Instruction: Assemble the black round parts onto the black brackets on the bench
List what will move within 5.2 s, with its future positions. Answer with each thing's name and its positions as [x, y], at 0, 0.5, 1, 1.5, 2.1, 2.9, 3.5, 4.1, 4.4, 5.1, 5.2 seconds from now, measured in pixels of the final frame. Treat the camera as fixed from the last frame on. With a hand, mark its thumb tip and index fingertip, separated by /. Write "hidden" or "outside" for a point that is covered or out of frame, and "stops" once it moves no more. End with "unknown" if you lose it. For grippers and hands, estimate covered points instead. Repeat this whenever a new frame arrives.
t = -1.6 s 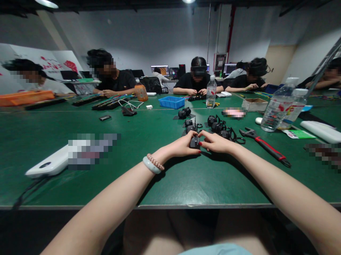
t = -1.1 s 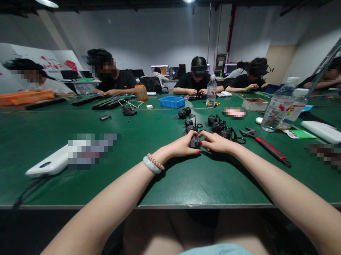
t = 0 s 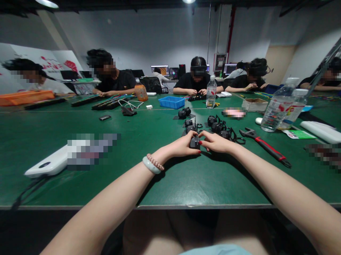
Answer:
right hand: [201, 143]/[199, 140] [203, 149]/[198, 137] [203, 147]/[200, 136] [203, 153]/[197, 142] [204, 154]/[198, 146] [204, 153]/[200, 144] [203, 151]/[200, 144] [204, 150]/[200, 143] [203, 150]/[199, 143] [204, 155]/[199, 144] [204, 155]/[199, 145]

